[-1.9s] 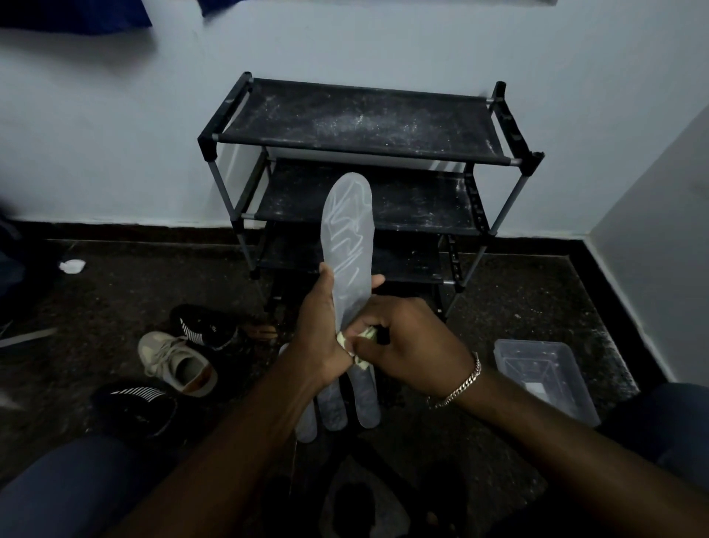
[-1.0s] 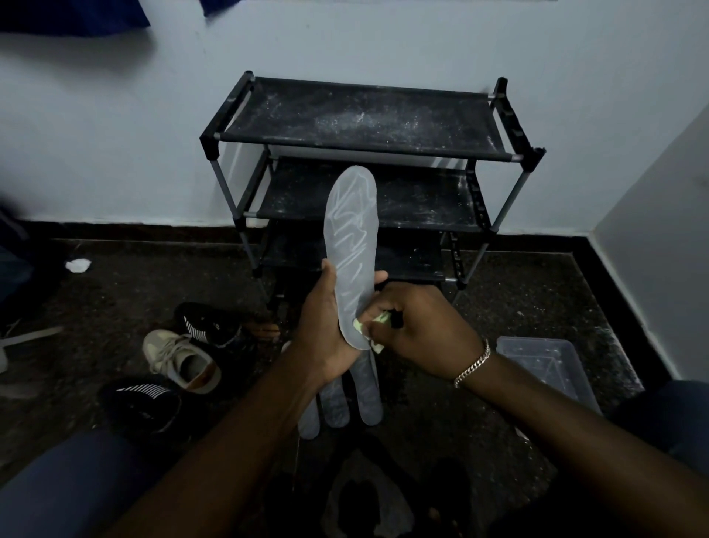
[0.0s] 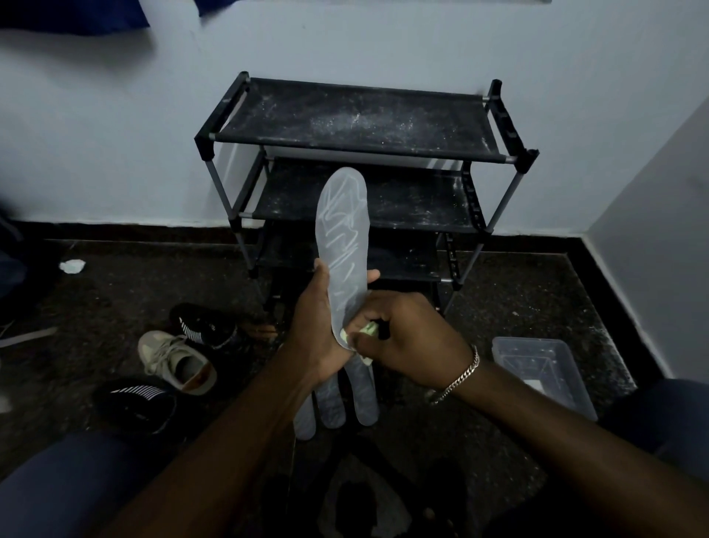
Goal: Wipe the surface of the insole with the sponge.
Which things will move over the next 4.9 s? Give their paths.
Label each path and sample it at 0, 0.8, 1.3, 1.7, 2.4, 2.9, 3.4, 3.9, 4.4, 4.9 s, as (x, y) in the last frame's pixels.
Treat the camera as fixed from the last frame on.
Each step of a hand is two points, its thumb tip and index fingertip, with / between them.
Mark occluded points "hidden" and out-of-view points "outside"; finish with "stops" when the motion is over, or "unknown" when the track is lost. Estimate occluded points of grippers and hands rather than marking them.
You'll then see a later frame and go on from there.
small pale yellow-green sponge: (359, 336) (356, 339) (368, 328) (365, 324) (361, 320) (364, 329) (360, 321) (354, 339) stops
left hand: (322, 263)/(375, 280) (322, 263)/(369, 276) (314, 255)/(366, 268) (305, 253)/(358, 260) (318, 255)/(378, 281) (319, 257)/(373, 279) (322, 256)/(376, 273) (320, 257)/(375, 277) (319, 256)/(375, 277) (314, 252)/(370, 268)
right hand: (354, 337)/(353, 335) (349, 332)/(349, 332) (358, 324)/(357, 319) (356, 330)/(354, 317) (359, 327)/(351, 319) (359, 328)/(352, 322) (352, 324)/(348, 320) (348, 341)/(344, 335) (348, 335)/(346, 329) (344, 345)/(343, 338)

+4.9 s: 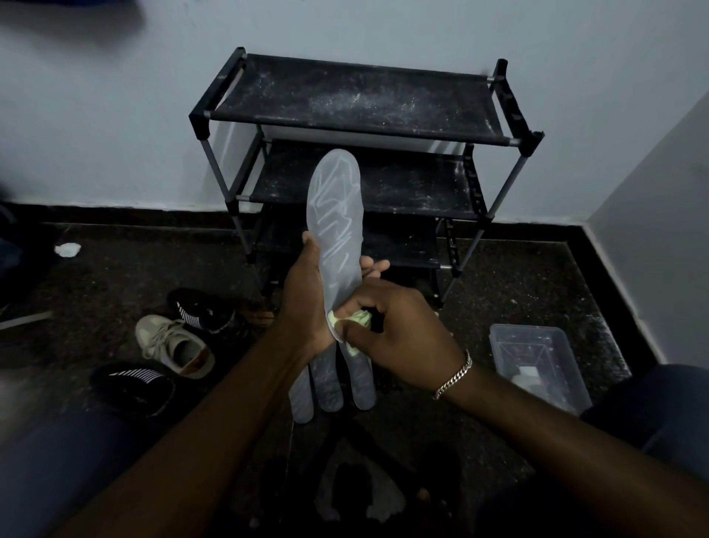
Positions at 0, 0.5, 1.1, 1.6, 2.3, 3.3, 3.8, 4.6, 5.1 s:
small pale yellow-green sponge: (350, 324) (354, 335) (362, 313) (350, 324) (354, 312) (361, 310) (366, 305) (378, 287) (367, 300)
left hand: (313, 234)/(369, 251) (305, 233)/(362, 253) (309, 234)/(367, 251) (315, 236)/(370, 255) (319, 240)/(370, 256) (316, 240)/(378, 251) (312, 239)/(383, 257) (319, 236)/(388, 255) (318, 238)/(380, 254)
right hand: (342, 327)/(342, 321) (348, 333)/(349, 328) (350, 317)/(351, 313) (343, 327)/(342, 319) (345, 313)/(343, 310) (356, 310)/(351, 307) (360, 307)/(356, 303) (371, 282)/(371, 286) (361, 297)/(360, 299)

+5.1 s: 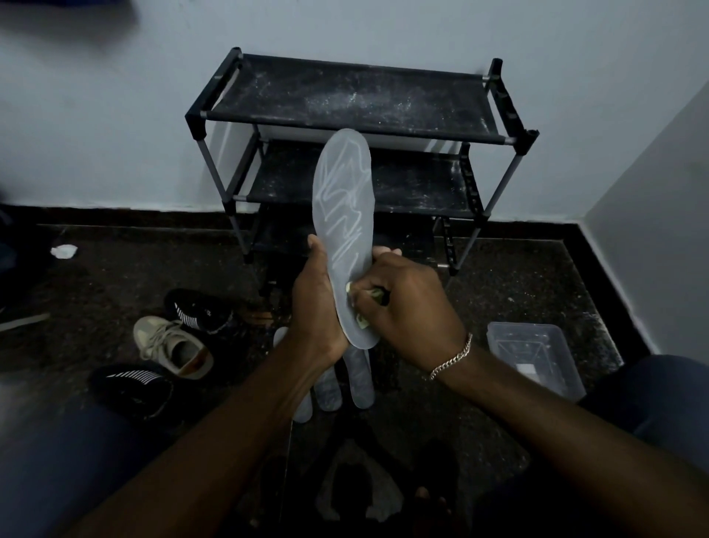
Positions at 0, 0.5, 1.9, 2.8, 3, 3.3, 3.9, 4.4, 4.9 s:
light grey insole: (346, 234) (350, 235) (347, 239) (349, 237) (335, 251) (339, 259) stops
small pale yellow-green sponge: (364, 297) (373, 286) (356, 306) (374, 286) (372, 291) (371, 286) (361, 295) (366, 292) (367, 278)
left hand: (315, 236)/(377, 252) (322, 238)/(375, 245) (320, 243)/(379, 256) (321, 239)/(385, 257) (298, 229)/(357, 233) (302, 226)/(364, 238) (308, 229)/(374, 245) stops
right hand: (359, 295)/(357, 297) (367, 284)/(365, 285) (349, 301)/(344, 300) (369, 279)/(367, 275) (364, 285)/(361, 281) (368, 284)/(361, 279) (354, 299)/(351, 293) (362, 289)/(365, 287) (363, 280)/(362, 277)

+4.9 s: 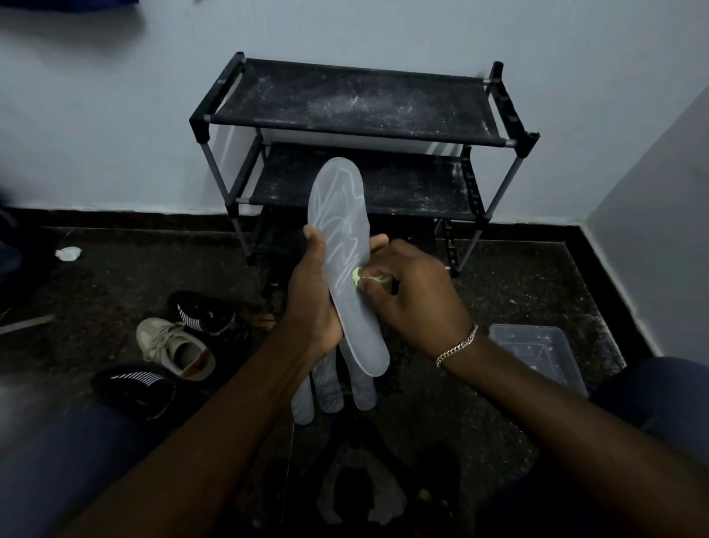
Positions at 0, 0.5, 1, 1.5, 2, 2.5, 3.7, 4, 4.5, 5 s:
light grey insole: (345, 262) (344, 263) (349, 266) (353, 268) (355, 271) (359, 273) (364, 276) stops
small pale yellow-green sponge: (369, 280) (362, 294) (364, 288) (359, 295) (362, 305) (365, 294) (360, 296) (362, 291) (363, 301) (367, 286)
left hand: (311, 231)/(374, 243) (310, 231)/(374, 241) (316, 234)/(378, 247) (321, 235)/(381, 249) (321, 236)/(380, 249) (317, 235)/(378, 247) (330, 236)/(379, 247) (332, 236)/(377, 243) stops
right hand: (365, 282)/(364, 279) (358, 295)/(355, 287) (360, 287)/(355, 280) (352, 295)/(349, 294) (354, 300)/(354, 300) (355, 291)/(356, 291) (354, 295)/(353, 295) (357, 288)/(355, 286) (356, 295)/(356, 294) (360, 281)/(362, 284)

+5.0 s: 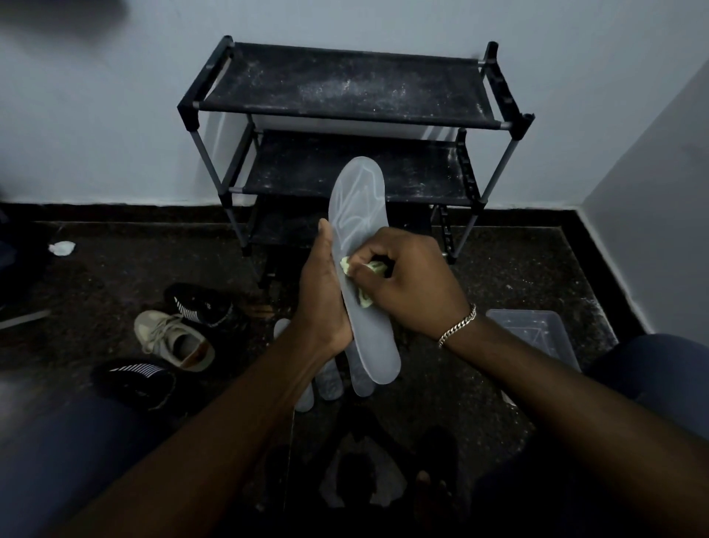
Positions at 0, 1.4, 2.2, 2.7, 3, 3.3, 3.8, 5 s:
small pale yellow-green sponge: (361, 272) (375, 272) (380, 267) (376, 266) (381, 260) (381, 261) (376, 265) (379, 268)
left hand: (328, 225)/(372, 230) (327, 230)/(374, 237) (332, 231)/(374, 237) (334, 230)/(375, 236) (335, 231)/(375, 235) stops
right hand: (354, 267)/(356, 269) (366, 273)/(367, 274) (372, 266)/(372, 269) (366, 269)/(366, 270) (373, 259)/(372, 260) (374, 260)/(373, 261) (368, 264)/(368, 265) (371, 268)/(370, 268)

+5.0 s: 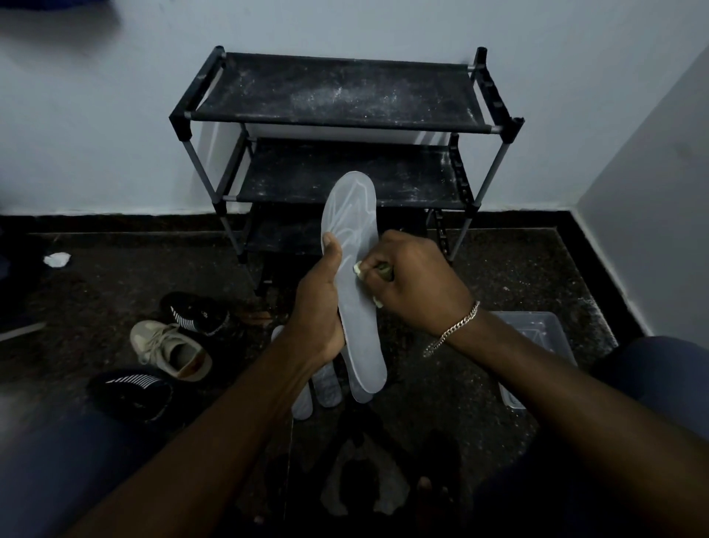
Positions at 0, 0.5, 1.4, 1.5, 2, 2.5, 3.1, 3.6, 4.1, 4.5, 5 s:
small pale yellow-green sponge: (372, 274) (375, 268) (359, 272) (360, 272) (358, 266) (351, 273) (356, 265) (348, 274) (351, 272) (355, 268) (354, 264)
left hand: (332, 241)/(371, 246) (332, 240)/(371, 244) (330, 236)/(371, 238) (320, 234)/(367, 235) (315, 233)/(365, 234) (322, 235)/(368, 237) (328, 238)/(373, 240) (325, 237)/(369, 239) (330, 241)/(371, 241) stops
right hand: (364, 274)/(364, 274) (367, 267)/(368, 267) (357, 274)/(354, 273) (361, 271)/(357, 268) (349, 274)/(359, 260) (347, 274)/(349, 270) (348, 262)/(351, 262) (341, 274)/(346, 274) (343, 266)/(350, 270) stops

